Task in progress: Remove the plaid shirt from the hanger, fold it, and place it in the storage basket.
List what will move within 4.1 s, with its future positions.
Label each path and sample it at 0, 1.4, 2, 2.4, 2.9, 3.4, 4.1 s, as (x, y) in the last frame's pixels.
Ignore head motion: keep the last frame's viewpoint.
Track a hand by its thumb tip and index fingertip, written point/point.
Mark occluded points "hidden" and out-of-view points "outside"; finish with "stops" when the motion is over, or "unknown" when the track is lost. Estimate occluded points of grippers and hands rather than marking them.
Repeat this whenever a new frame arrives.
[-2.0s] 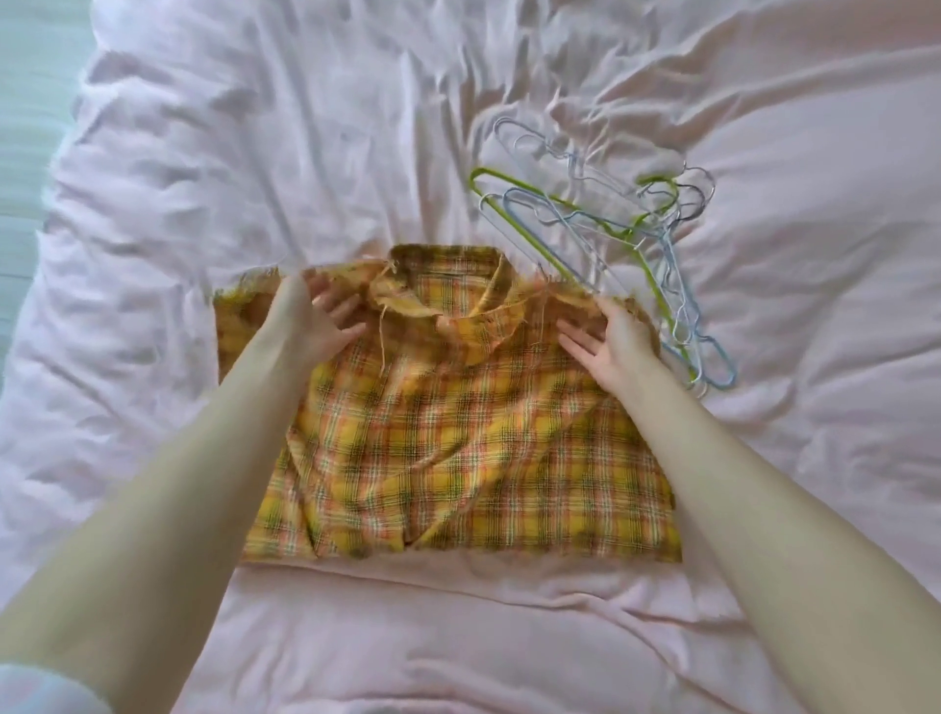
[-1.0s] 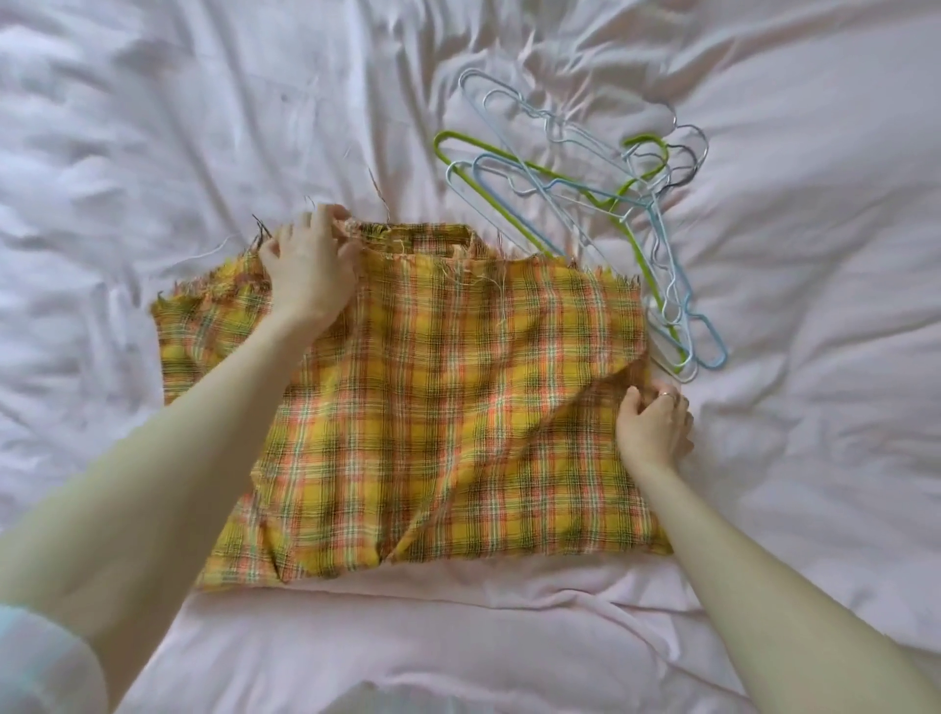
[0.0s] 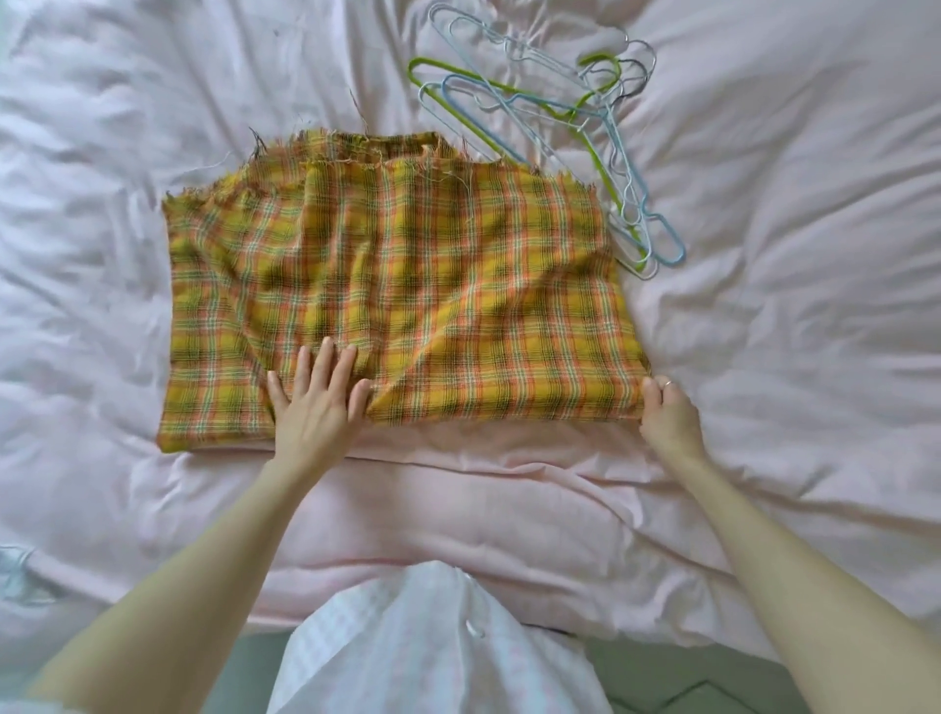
yellow plaid shirt: (400, 294) (362, 305) (351, 304) (356, 299) (368, 303) (463, 280) (522, 301)
left hand: (363, 381)/(349, 344) (105, 437)/(100, 446) (141, 347)/(151, 355) (146, 350)/(162, 372) (213, 387)/(174, 400) (501, 300)/(482, 311) (458, 449)/(481, 420)
right hand: (651, 378)/(643, 398) (407, 398)/(437, 370) (320, 391)/(339, 344) (311, 393)/(328, 347) (328, 355)/(342, 351) (588, 300)/(534, 312) (608, 388)/(608, 378)

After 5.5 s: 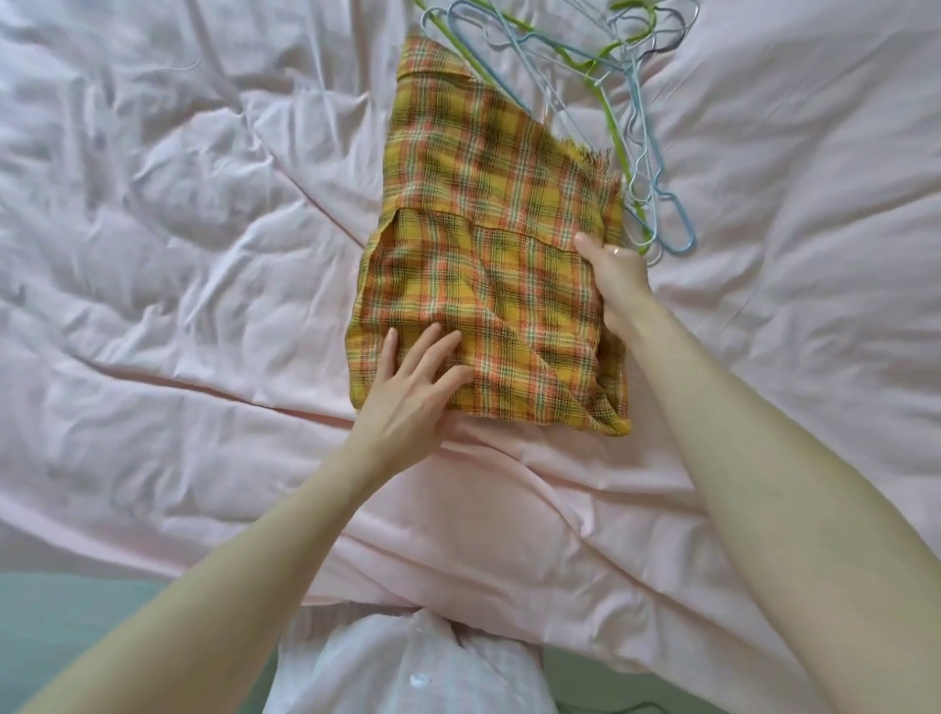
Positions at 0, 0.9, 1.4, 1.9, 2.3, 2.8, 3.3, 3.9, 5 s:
yellow plaid shirt: (493, 258) (497, 251) (491, 256) (478, 349) (484, 250) (490, 242) (423, 439) outside outside
left hand: (448, 410)/(455, 385) (414, 377)/(418, 367) (405, 346)/(403, 347) (375, 416)/(365, 427) (364, 169)/(366, 185) (421, 206)/(407, 213) (339, 438)/(347, 436) outside outside
right hand: (571, 230)/(569, 250) (606, 350)/(594, 375) (564, 363)/(564, 376) (566, 457)/(561, 456) (623, 229)/(599, 245) (558, 237)/(573, 263) (493, 458)/(494, 454) outside outside

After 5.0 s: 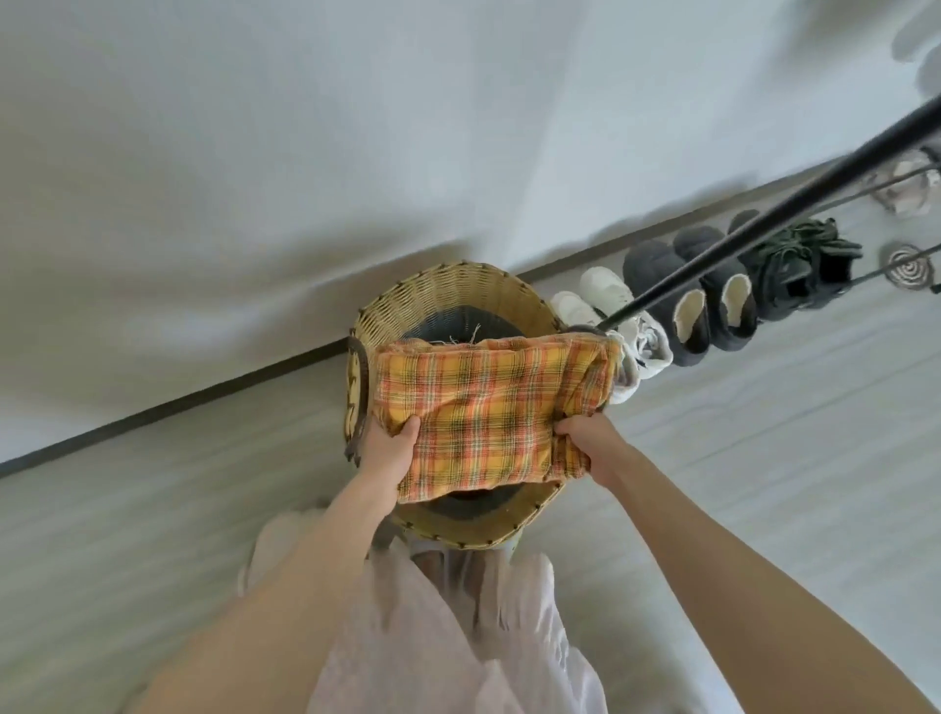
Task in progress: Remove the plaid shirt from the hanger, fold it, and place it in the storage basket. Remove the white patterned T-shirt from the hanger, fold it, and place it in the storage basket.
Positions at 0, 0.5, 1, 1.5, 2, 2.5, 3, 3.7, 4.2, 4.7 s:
yellow plaid shirt: (493, 412) (466, 403) (467, 410) (467, 410) hidden hidden hidden hidden hidden hidden
left hand: (416, 403)/(388, 398) (417, 407)/(410, 406) (421, 413)/(413, 409) (561, 256)/(575, 274) unknown
right hand: (551, 427)/(561, 413) (502, 402)/(511, 401) (504, 393)/(508, 400) (678, 298)/(671, 335) unknown

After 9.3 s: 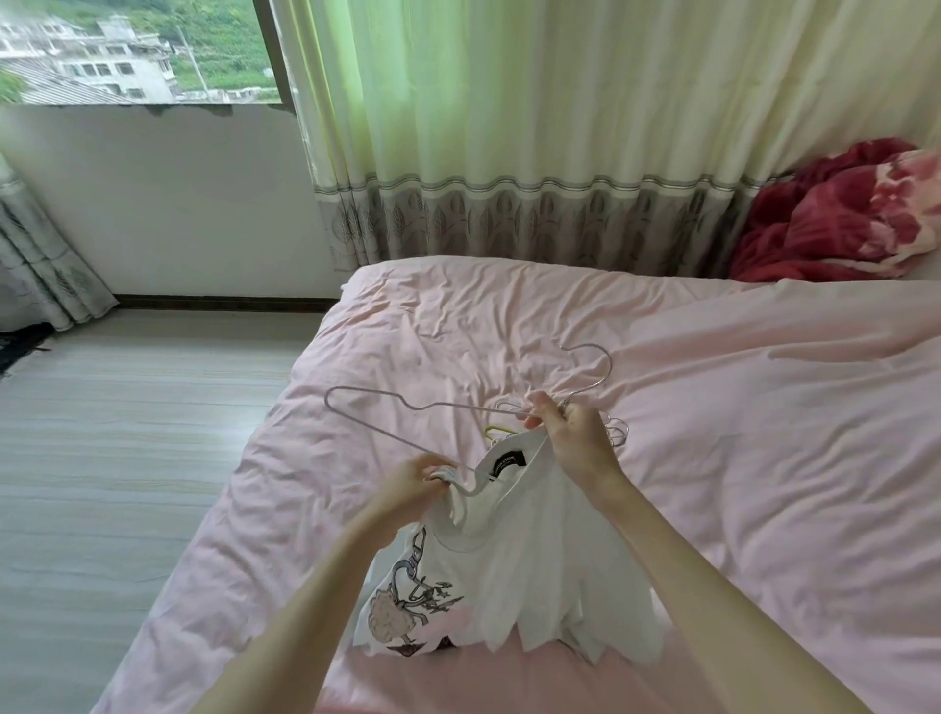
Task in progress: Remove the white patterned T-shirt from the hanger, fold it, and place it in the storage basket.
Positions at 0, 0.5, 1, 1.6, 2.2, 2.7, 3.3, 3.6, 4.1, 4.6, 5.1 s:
white T-shirt with keychain print: (507, 567) (480, 532) (479, 545) (483, 535) (491, 521) (471, 537) (467, 520) (470, 489) (497, 481) (483, 509) (466, 527)
thin white wire hanger: (493, 434) (518, 341) (577, 319) (576, 459) (569, 450) hidden hidden hidden hidden hidden hidden
left hand: (435, 485)/(460, 472) (410, 407)/(430, 394) (411, 433)/(425, 422) (425, 466)/(438, 460) (448, 467)/(459, 471) (415, 440)/(409, 450) (387, 395)/(357, 406) (383, 339)/(376, 346) (405, 354)/(397, 362) (408, 417)/(383, 400) (348, 434)/(344, 456)
right hand: (532, 389)/(521, 428) (567, 309)/(542, 340) (616, 291)/(596, 314) (579, 435)/(577, 449) (565, 448)/(561, 452) (488, 461)/(474, 457) (520, 372)/(519, 385) (576, 351)/(579, 350) (589, 311)/(631, 334) (584, 406)/(611, 390) (611, 404)/(608, 419)

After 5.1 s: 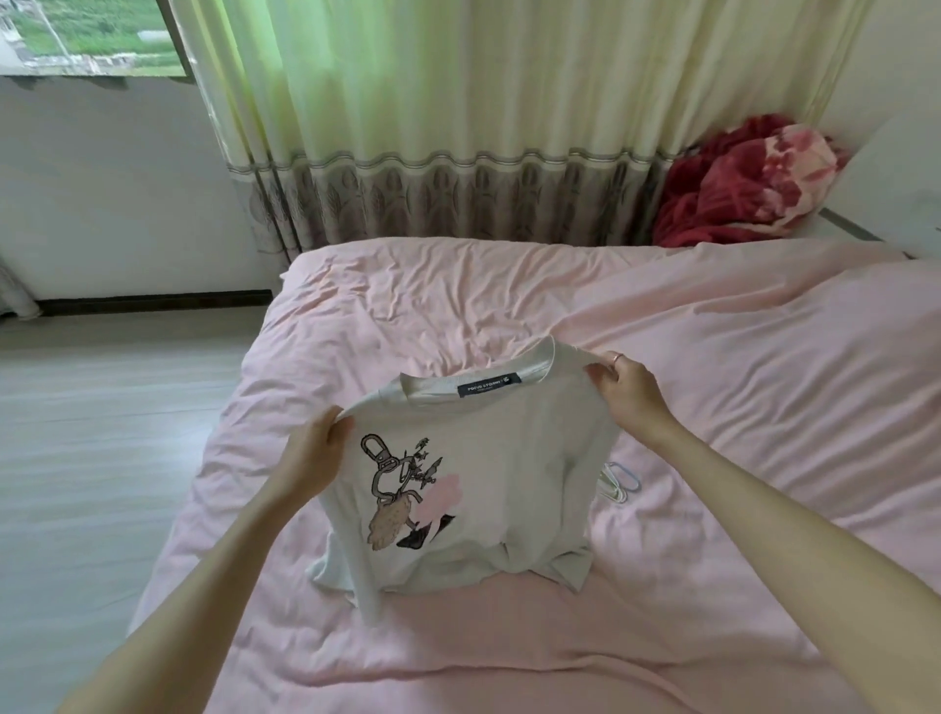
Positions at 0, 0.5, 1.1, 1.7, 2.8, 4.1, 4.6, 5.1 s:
white T-shirt with keychain print: (470, 486) (480, 579) outside outside (461, 542) (462, 584) (447, 589) (440, 573)
left hand: (345, 416)/(345, 437) (306, 542)/(300, 545) outside (199, 603)/(238, 555) (369, 434)/(368, 433) (362, 573)/(338, 587) (292, 546)/(284, 549) (214, 529)/(185, 529)
right hand: (586, 362)/(583, 376) (597, 524)/(634, 508) outside (797, 508)/(789, 530) (501, 421)/(503, 423) (401, 555)/(401, 553) (376, 560)/(375, 565) (339, 532)/(340, 506)

